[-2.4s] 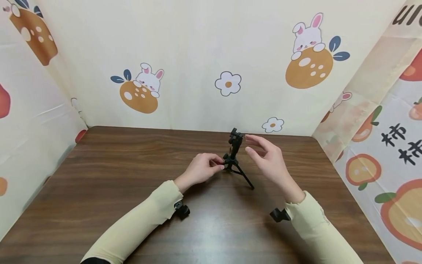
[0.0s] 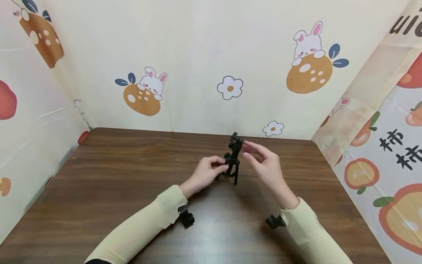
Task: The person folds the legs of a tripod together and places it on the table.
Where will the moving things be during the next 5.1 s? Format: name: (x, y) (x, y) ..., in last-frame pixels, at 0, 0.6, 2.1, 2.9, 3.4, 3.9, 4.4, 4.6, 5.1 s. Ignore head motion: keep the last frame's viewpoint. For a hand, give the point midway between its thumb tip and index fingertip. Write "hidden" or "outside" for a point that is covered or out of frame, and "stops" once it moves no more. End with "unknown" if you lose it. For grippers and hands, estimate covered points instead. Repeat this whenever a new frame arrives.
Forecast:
left hand: (228, 166) (228, 168) (231, 172) (230, 170) (223, 171) (228, 176) stops
right hand: (245, 148) (237, 179) (235, 170) (235, 174) (238, 176) (236, 181) (232, 184) (233, 182) (235, 171)

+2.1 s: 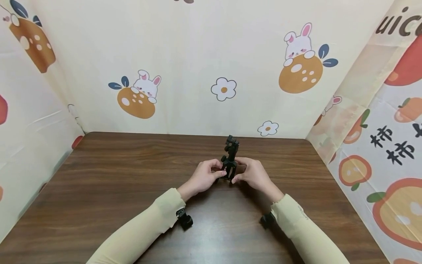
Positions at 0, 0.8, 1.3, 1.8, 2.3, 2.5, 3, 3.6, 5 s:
right hand: (231, 171) (231, 175) (233, 177) (232, 181) (228, 184) (229, 183) (230, 172) (226, 173) (224, 178)

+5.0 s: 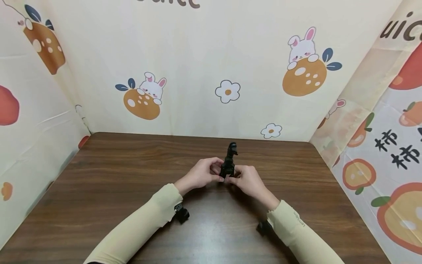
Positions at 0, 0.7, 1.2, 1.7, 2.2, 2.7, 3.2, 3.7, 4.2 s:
left hand: (225, 174) (225, 177) (224, 178) (225, 179) (226, 180) (225, 179) (225, 180) (220, 183) (218, 182)
right hand: (227, 179) (228, 184) (227, 175) (224, 178) (225, 177) (224, 178) (229, 166) (230, 152) (236, 149)

